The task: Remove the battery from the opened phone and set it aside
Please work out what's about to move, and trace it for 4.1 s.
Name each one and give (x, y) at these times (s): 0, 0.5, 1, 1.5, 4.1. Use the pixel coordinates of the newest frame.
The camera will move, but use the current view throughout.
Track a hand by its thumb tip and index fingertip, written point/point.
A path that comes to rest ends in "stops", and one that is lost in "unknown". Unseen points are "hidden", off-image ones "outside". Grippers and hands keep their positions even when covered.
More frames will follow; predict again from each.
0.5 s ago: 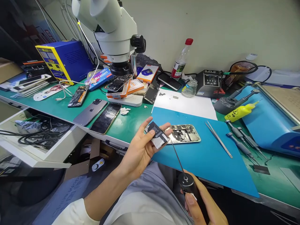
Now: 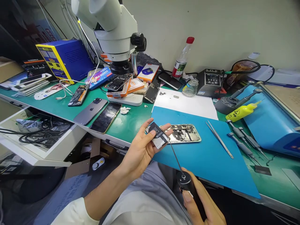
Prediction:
black phone battery: (157, 135) (156, 137) (154, 135) (153, 136) (162, 149)
left hand: (156, 128)/(153, 118) (154, 131)/(149, 121) (153, 131)/(147, 121) (153, 131)/(146, 119) (165, 139)/(167, 139)

